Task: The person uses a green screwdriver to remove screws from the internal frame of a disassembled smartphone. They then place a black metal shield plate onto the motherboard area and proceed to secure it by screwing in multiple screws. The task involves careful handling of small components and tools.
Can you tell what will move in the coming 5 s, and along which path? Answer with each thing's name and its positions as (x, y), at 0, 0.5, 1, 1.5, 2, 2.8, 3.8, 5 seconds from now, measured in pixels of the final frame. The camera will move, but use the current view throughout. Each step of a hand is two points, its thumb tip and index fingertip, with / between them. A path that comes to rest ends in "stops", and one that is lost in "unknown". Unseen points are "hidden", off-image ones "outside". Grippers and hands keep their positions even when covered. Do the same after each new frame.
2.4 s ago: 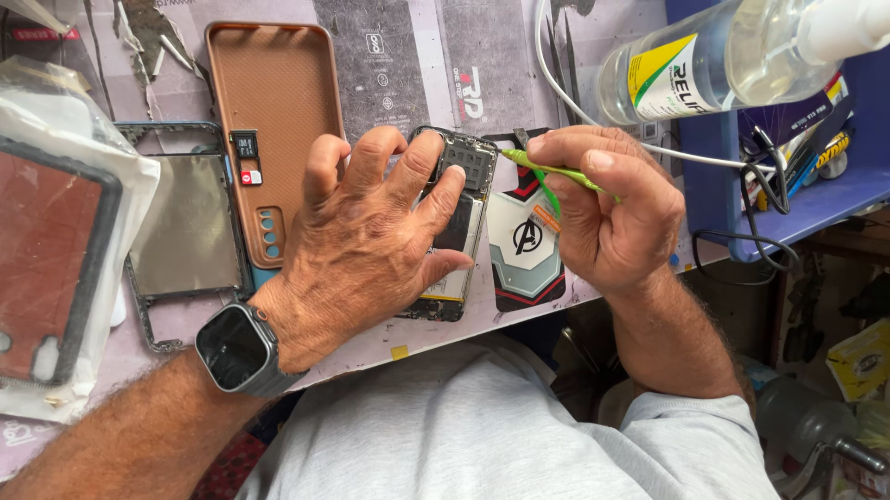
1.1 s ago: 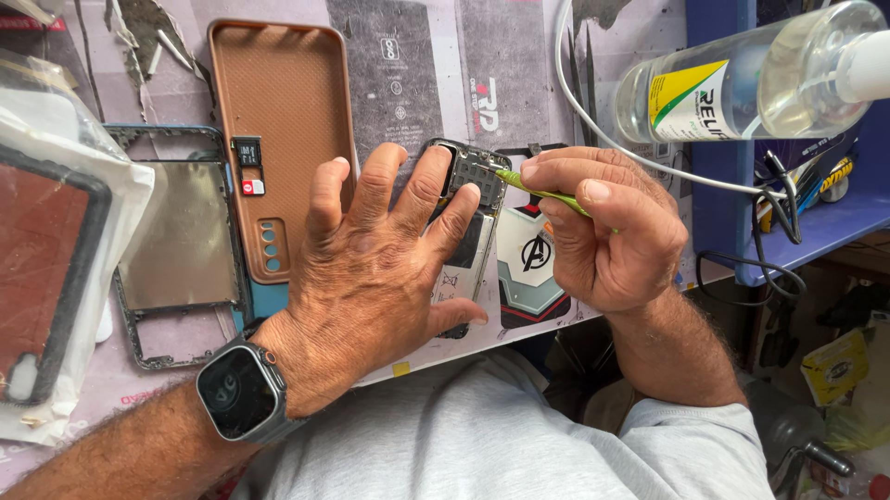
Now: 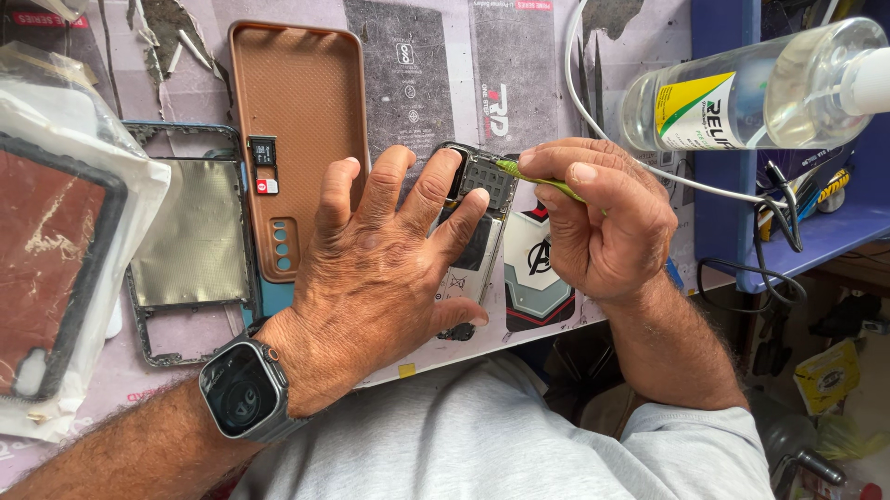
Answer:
green precision screwdriver: (548, 182) (541, 180) (535, 180) (552, 179) (559, 170) (556, 174) (568, 142) (374, 178)
disassembled smartphone with exposed battery: (464, 242) (467, 243) (467, 250) (470, 250) (470, 250) (465, 250) (459, 253) (444, 251)
left hand: (478, 328)/(475, 195) (477, 326)/(478, 195) (479, 326)/(480, 197) (478, 327)/(483, 198) (477, 327)/(484, 198) (477, 331)/(478, 201) (477, 331)/(475, 204) (495, 382)/(451, 395)
right hand: (540, 193)/(574, 163) (528, 186)/(572, 157) (528, 171)/(545, 140) (523, 183)/(551, 129) (522, 166)/(556, 116) (519, 165)/(558, 120) (545, 139)/(618, 56) (340, 181)/(336, 117)

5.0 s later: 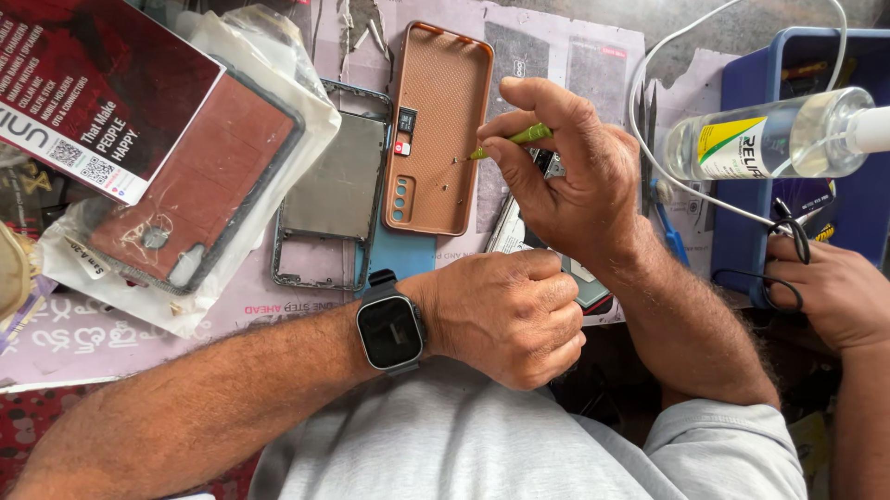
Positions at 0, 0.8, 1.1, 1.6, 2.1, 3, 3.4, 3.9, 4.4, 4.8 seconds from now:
green precision screwdriver: (520, 137) (529, 128) (524, 126) (596, 118) (599, 118) (616, 161) (622, 171) (633, 176) (633, 163) (561, 98)
tiny screw: hidden hidden (458, 162) (496, 162) (500, 163) (504, 164) (509, 160) (527, 162) (507, 132) (496, 114)
left hand: (561, 329)/(526, 332) (570, 257)/(526, 252) (440, 44)/(445, 52) (492, 182)/(503, 151) (500, 179)/(497, 169) (506, 168)/(485, 169) (508, 166)/(485, 172) (509, 181)/(488, 162) (488, 105)/(468, 119) (470, 63)/(448, 84)
right hand: (486, 140)/(516, 86) (490, 141)/(531, 87) (506, 126)/(540, 74) (620, 99)/(648, 41) (626, 99)/(650, 45) (601, 162)/(685, 102) (605, 177)/(695, 119) (614, 182)/(703, 129) (617, 161)/(676, 113) (542, 93)/(589, 51)

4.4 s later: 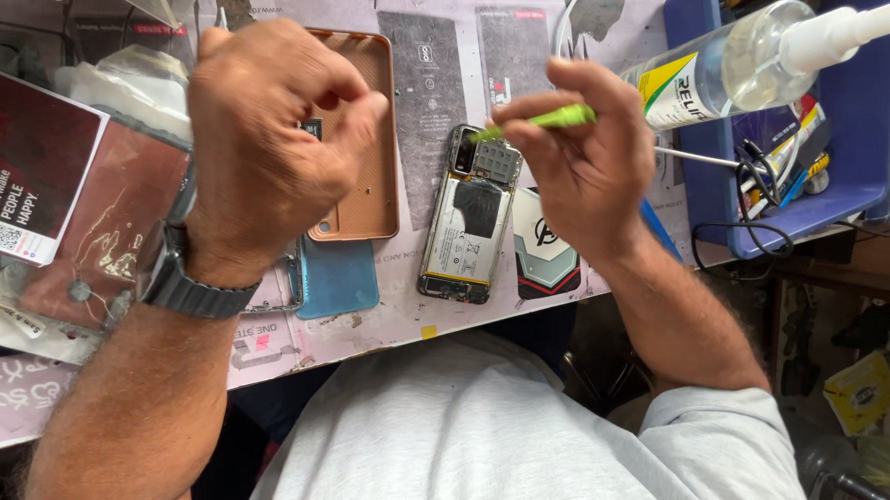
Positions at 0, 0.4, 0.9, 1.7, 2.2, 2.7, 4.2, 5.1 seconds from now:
green precision screwdriver: (531, 125) (454, 76) (448, 71) (468, 104) (508, 116) (504, 118) (564, 191) (544, 186)
tiny screw: (397, 122) (394, 107) (392, 106) (388, 136) (405, 141) (404, 144) hidden hidden
left hand: (372, 100)/(350, 118) (330, 63)/(313, 90) (344, 94)/(337, 93) (396, 145)/(388, 118) (414, 148)/(398, 154) (417, 153)/(398, 159) (459, 269)/(469, 177) (460, 274)/(458, 176)
right hand: (516, 127)/(556, 64) (434, 75)/(464, 23) (434, 68)/(465, 18) (453, 107)/(496, 44) (498, 124)/(559, 36) (496, 129)/(551, 41) (553, 199)/(600, 157) (530, 196)/(573, 147)

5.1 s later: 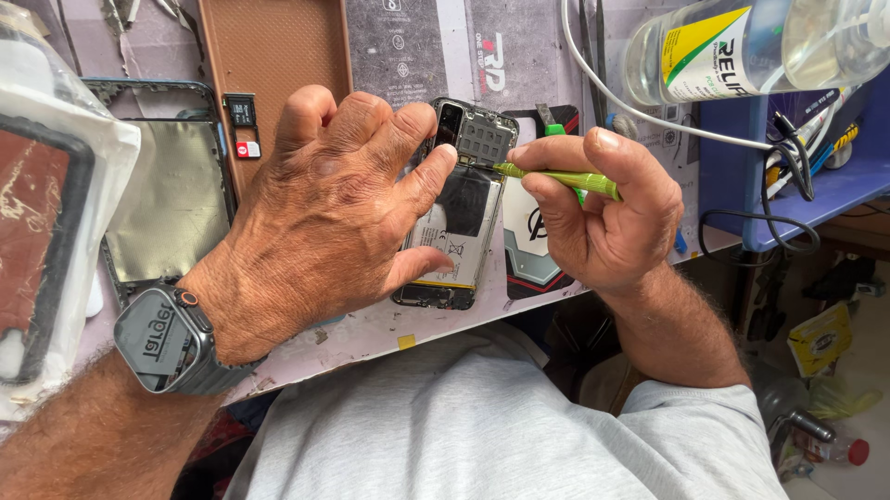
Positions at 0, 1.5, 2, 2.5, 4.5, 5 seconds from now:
green precision screwdriver: (553, 176) (536, 175) (527, 190) (537, 182) (340, 187) (495, 219)
disassembled smartphone with exposed battery: (453, 204) (455, 206) (455, 215) (455, 220) (437, 227) (437, 227)
left hand: (441, 270)/(440, 149) (435, 266)/(446, 152) (436, 270)/(447, 157) (433, 269)/(448, 157) outside/(103, 81) (376, 216)/(357, 203)
right hand: (532, 183)/(600, 129) (536, 180)/(553, 140) (524, 192)/(531, 159) (524, 181)/(549, 133) (329, 174)/(303, 115) (493, 208)/(569, 137)

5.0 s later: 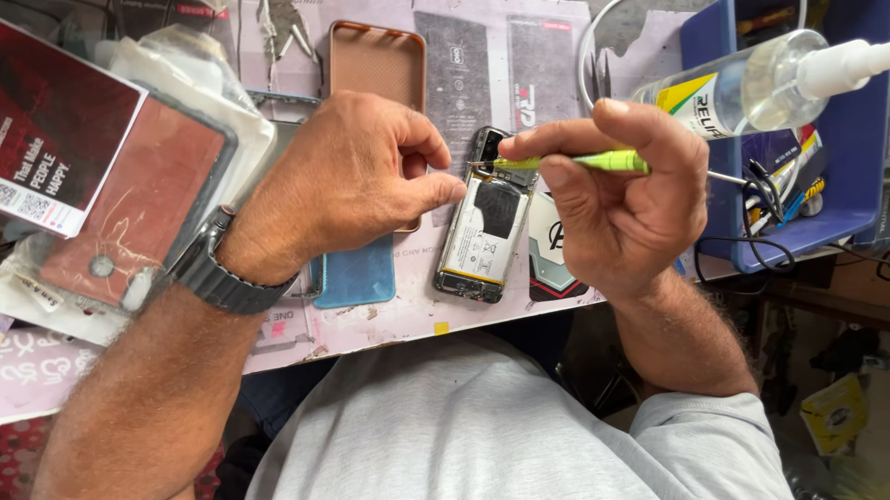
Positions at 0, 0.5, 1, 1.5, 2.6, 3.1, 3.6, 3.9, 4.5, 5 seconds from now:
green precision screwdriver: (559, 162) (561, 172) (595, 179) (595, 177) (611, 187) (603, 185) (593, 182) stops
left hand: (453, 189)/(436, 183) (463, 173)/(458, 174) (479, 189)/(474, 186) (481, 191)/(475, 187) (477, 247)/(499, 183) (477, 248)/(500, 177) (476, 250)/(504, 171) stops
right hand: (555, 161)/(612, 103) (550, 171)/(600, 117) (590, 185)/(661, 115) (590, 179)/(669, 112) (602, 189)/(642, 152) (595, 187)/(634, 147) (570, 198)/(617, 150) (576, 201)/(597, 171) (573, 196)/(600, 158) (573, 195)/(603, 153)

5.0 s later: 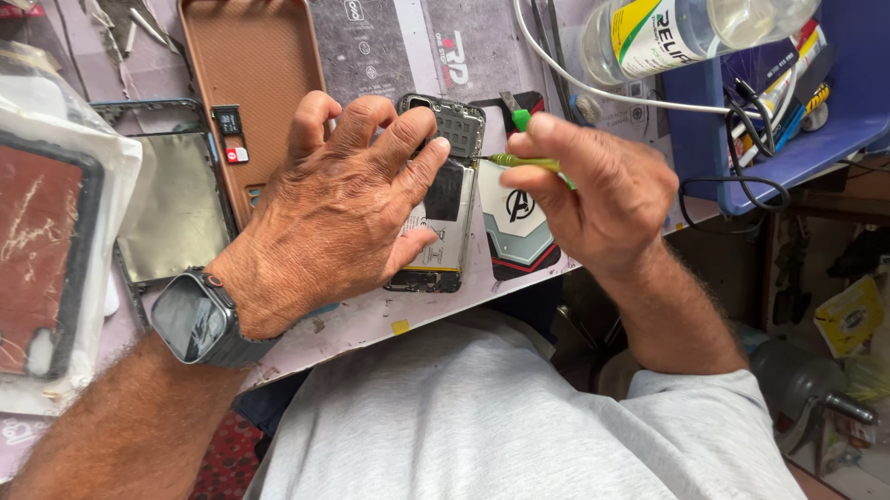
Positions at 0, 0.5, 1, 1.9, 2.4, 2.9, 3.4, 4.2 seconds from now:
green precision screwdriver: (528, 162) (530, 158) (529, 160) (529, 155) (324, 181) (337, 192) (402, 182) (468, 169)
disassembled smartphone with exposed battery: (434, 194) (434, 197) (437, 196) (430, 193) (429, 214) stops
left hand: (428, 241)/(434, 144) (428, 241)/(434, 144) (430, 242)/(434, 143) (430, 242)/(432, 143) (106, 9)/(133, 101) (183, 36)/(182, 88) (325, 177)/(327, 147) (370, 199)/(360, 186)
right hand: (510, 171)/(532, 117) (511, 163)/(540, 122) (520, 168)/(534, 116) (508, 155)/(525, 113) (319, 179)/(299, 121) (320, 191)/(286, 143) (398, 181)/(406, 97) (472, 174)/(520, 64)

